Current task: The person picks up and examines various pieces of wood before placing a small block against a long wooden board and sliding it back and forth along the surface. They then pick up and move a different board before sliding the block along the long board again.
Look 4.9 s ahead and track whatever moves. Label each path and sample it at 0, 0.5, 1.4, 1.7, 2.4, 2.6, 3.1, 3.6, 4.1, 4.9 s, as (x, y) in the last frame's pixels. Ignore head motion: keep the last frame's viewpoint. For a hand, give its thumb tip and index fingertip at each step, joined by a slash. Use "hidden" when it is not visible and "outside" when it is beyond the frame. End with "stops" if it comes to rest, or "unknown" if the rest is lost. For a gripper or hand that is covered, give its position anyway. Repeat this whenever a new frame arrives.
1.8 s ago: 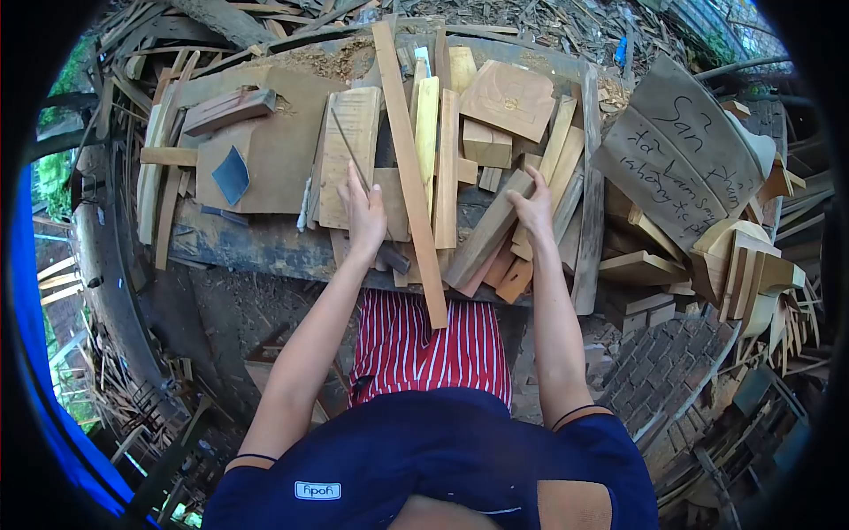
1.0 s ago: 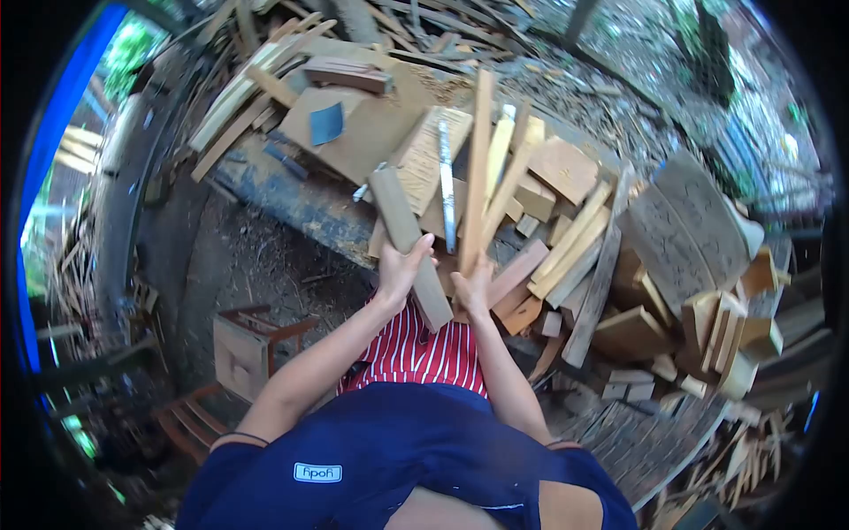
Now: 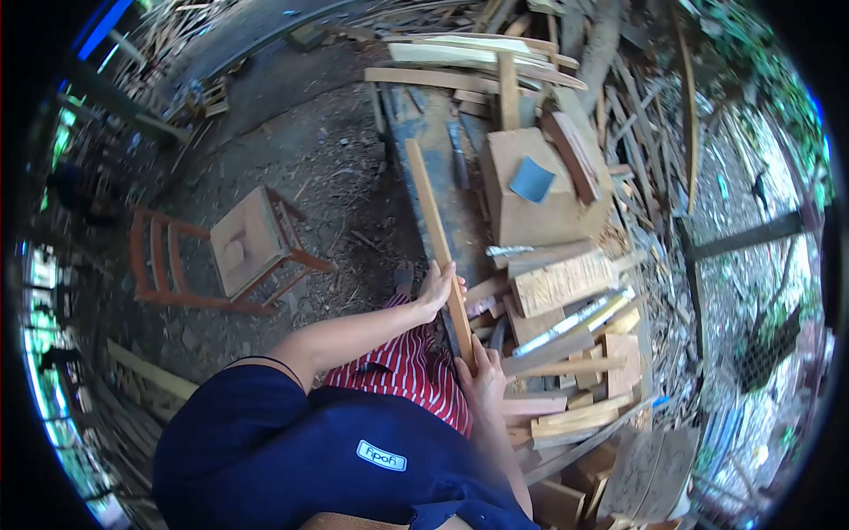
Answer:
long narrow wooden board: (442, 252) (423, 172) (420, 167) (422, 166) (423, 184) stops
pinkish wooden sanding block: (533, 405) (533, 405) (533, 405) (533, 405) (533, 405) (533, 405) (533, 405) (533, 405) (530, 406) (567, 390)
left hand: (453, 263)/(451, 270) (433, 196)/(416, 179) (429, 192)/(415, 162) (427, 188)/(420, 162) (439, 206)/(456, 220) (435, 202)/(452, 211) (475, 221)/(488, 226) (508, 261)/(503, 243) (536, 282)/(527, 266) (482, 319)/(475, 309)
right hand: (461, 361)/(480, 337) (434, 258)/(442, 233) (428, 256)/(431, 228) (431, 252)/(434, 227) (446, 260)/(433, 248) (444, 265)/(431, 255) (463, 269)/(451, 253) (473, 289)/(462, 283) (505, 395)/(524, 417) (534, 393)/(561, 413)

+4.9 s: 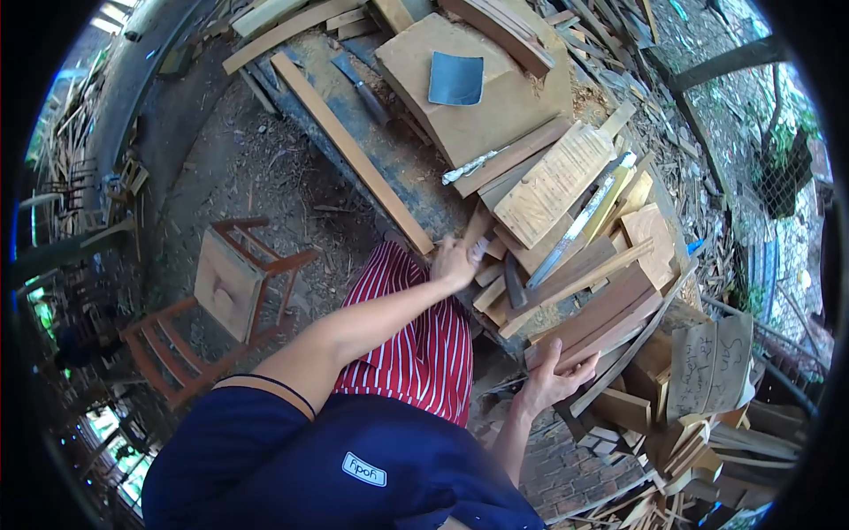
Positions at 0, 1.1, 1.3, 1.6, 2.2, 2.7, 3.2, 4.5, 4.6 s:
long narrow wooden board: (353, 152) (353, 152) (353, 152) (342, 137) (331, 132) (352, 138) (352, 131) (360, 132) (358, 129)
pinkish wooden sanding block: (597, 322) (416, 211) (413, 200) (417, 201) (366, 172) (381, 166) (396, 166) (297, 81) (290, 73)
left hand: (474, 257)/(463, 248) (371, 207)/(377, 200) (364, 201)/(373, 196) (390, 197)/(348, 189) (385, 211)/(353, 210) (386, 195)/(383, 199) (394, 187)/(359, 175) (370, 176)/(360, 164) (371, 178)/(361, 165)
right hand: (560, 342)/(598, 349) (423, 238)/(416, 211) (443, 205)/(404, 217) (437, 194)/(415, 209) (362, 191)/(382, 155) (372, 182)/(396, 150) (386, 180)/(412, 152) (296, 94)/(289, 66) (287, 84)/(281, 58)

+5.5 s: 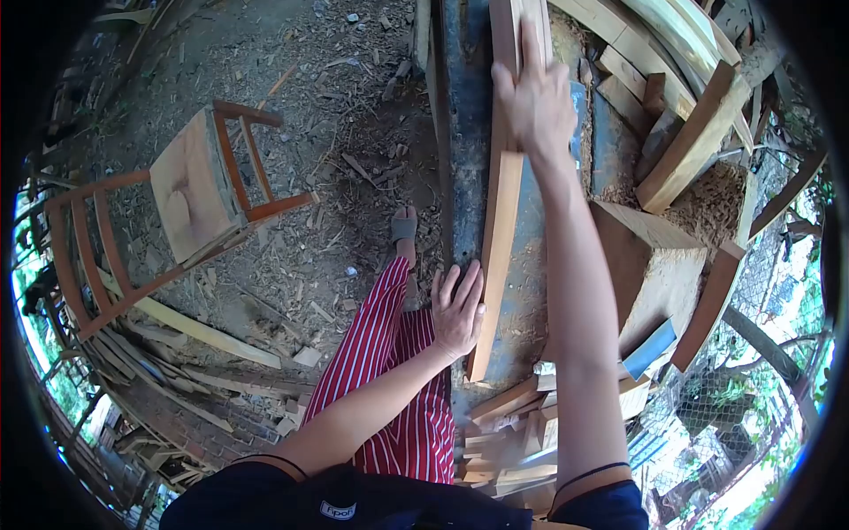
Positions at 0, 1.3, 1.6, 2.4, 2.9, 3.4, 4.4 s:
long narrow wooden board: (505, 188) (502, 200) (510, 197) (496, 248) (431, 376) (470, 232) (496, 211)
pinkish wooden sanding block: (521, 64) (529, 98) (525, 47) (546, 402) (667, 474) (516, 362) (511, 341)
left hand: (483, 305)/(482, 272) (470, 298)/(479, 269) (474, 299)/(487, 273) (487, 314)/(498, 317) (421, 399)/(421, 356) (496, 146)/(502, 149) (512, 184)/(482, 134)
right hand: (499, 64)/(530, 17) (510, 103)/(537, 58) (504, 45)/(532, 7) (530, 425)/(575, 400) (655, 494)/(674, 480) (502, 384)/(549, 353) (458, 367)/(491, 341)

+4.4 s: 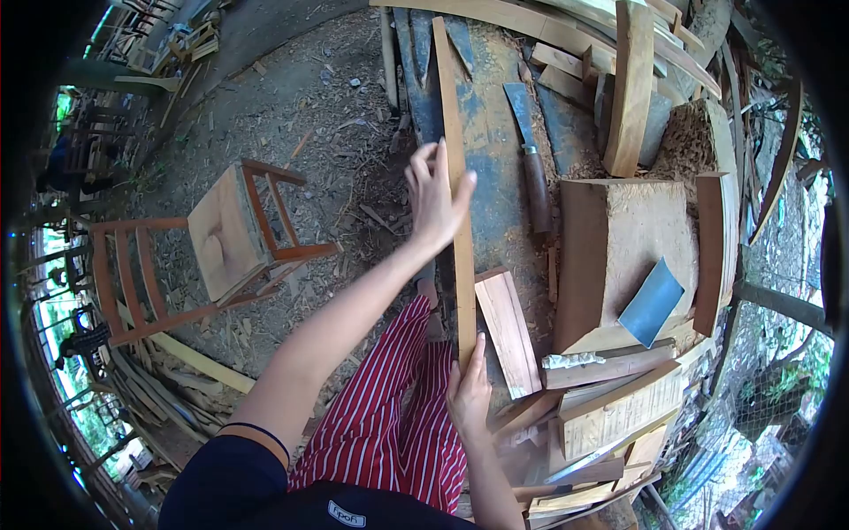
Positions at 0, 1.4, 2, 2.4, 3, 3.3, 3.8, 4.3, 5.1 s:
long narrow wooden board: (459, 199) (467, 222) (475, 185) (484, 212) (465, 196) (469, 164) (499, 240) (494, 218) (473, 199)
pinkish wooden sanding block: (508, 334) (511, 334) (464, 265) (448, 107) (477, 238) (478, 244) (444, 119) (451, 109) (497, 280)
left hand: (471, 175)/(437, 139) (437, 291)/(415, 256) (483, 393)/(461, 344) (491, 374)/(464, 323) (487, 376)/(459, 324) (493, 372)/(468, 324) (501, 374)/(478, 327) (494, 369)/(474, 321) (493, 376)/(472, 334)
right hand: (457, 366)/(486, 334) (490, 357)/(509, 322) (448, 286)/(450, 238) (436, 114)/(441, 67) (465, 256)/(465, 203) (468, 262)/(466, 208) (436, 132)/(423, 81) (444, 113)/(428, 72) (477, 293)/(508, 247)

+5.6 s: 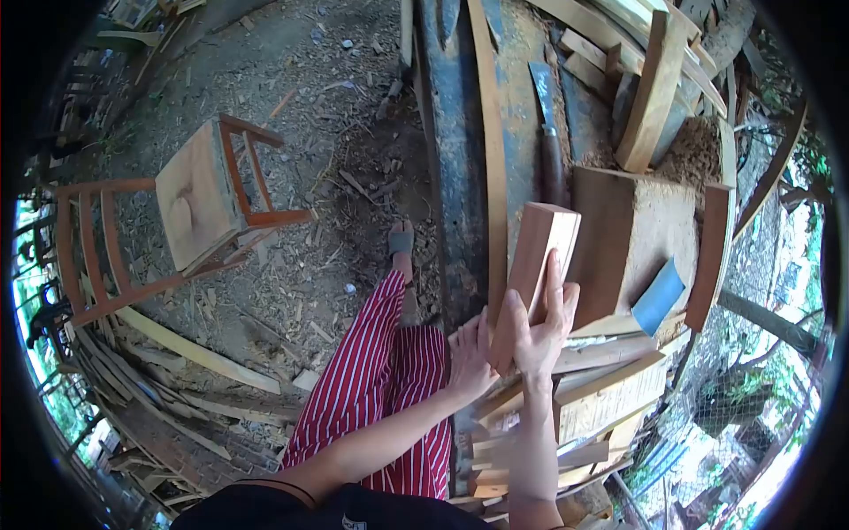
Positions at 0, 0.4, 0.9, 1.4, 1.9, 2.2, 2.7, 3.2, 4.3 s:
long narrow wooden board: (496, 179) (495, 175) (498, 173) (505, 206) (505, 188) (495, 179) (501, 177) (517, 172) (511, 192)
pinkish wooden sanding block: (535, 281) (529, 284) (513, 284) (499, 95) (477, 62) (491, 283) (513, 234) (482, 27) (491, 78)
left hand: (500, 358)/(483, 309) (496, 376)/(484, 332) (500, 368)/(488, 343) (503, 382)/(490, 331) (504, 375)/(488, 328) (500, 362)/(487, 341) (504, 370)/(491, 334) stops
right hand: (513, 297)/(553, 253) (504, 302)/(540, 259) (489, 302)/(508, 255) (489, 110)/(489, 55) (461, 65)/(464, 30) (483, 300)/(479, 256) (497, 240)/(510, 188) (461, 5)/outside (475, 75)/(481, 28)

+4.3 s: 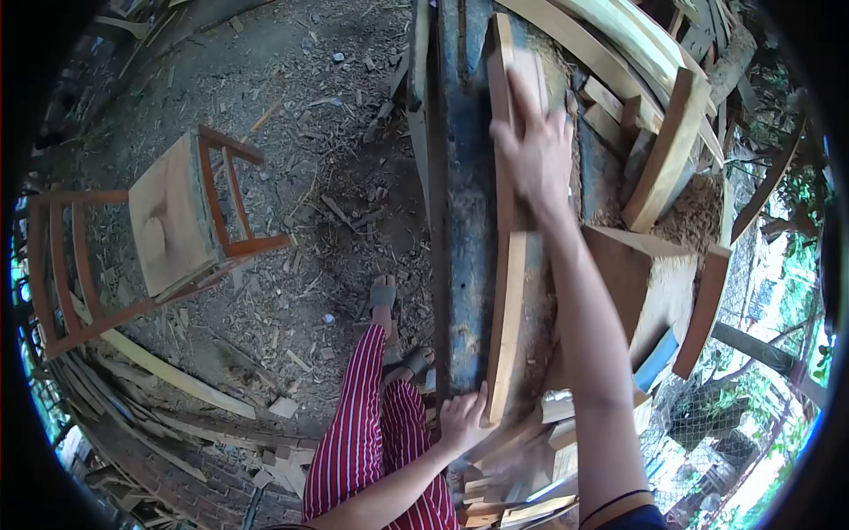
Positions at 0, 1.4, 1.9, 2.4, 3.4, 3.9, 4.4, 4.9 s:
long narrow wooden board: (512, 242) (503, 262) (515, 221) (506, 231) (517, 224) (503, 240) (506, 324) (616, 413)
pinkish wooden sanding block: (520, 132) (522, 199) (519, 72) (505, 351) (519, 76) (524, 349) (527, 374) (527, 374)
left hand: (497, 420)/(486, 382) (494, 420)/(486, 382) (498, 422)/(485, 384) (489, 413)/(486, 387) (495, 423)/(484, 384) (491, 413)/(483, 383) (493, 471)/(476, 447) (472, 474)/(484, 452)
right hand: (502, 127)/(516, 74) (503, 207)/(518, 145) (500, 35)/outside (492, 376)/(506, 338) (500, 33)/outside (517, 357)/(550, 316) (481, 379)/(504, 341) (540, 512)/(551, 491)

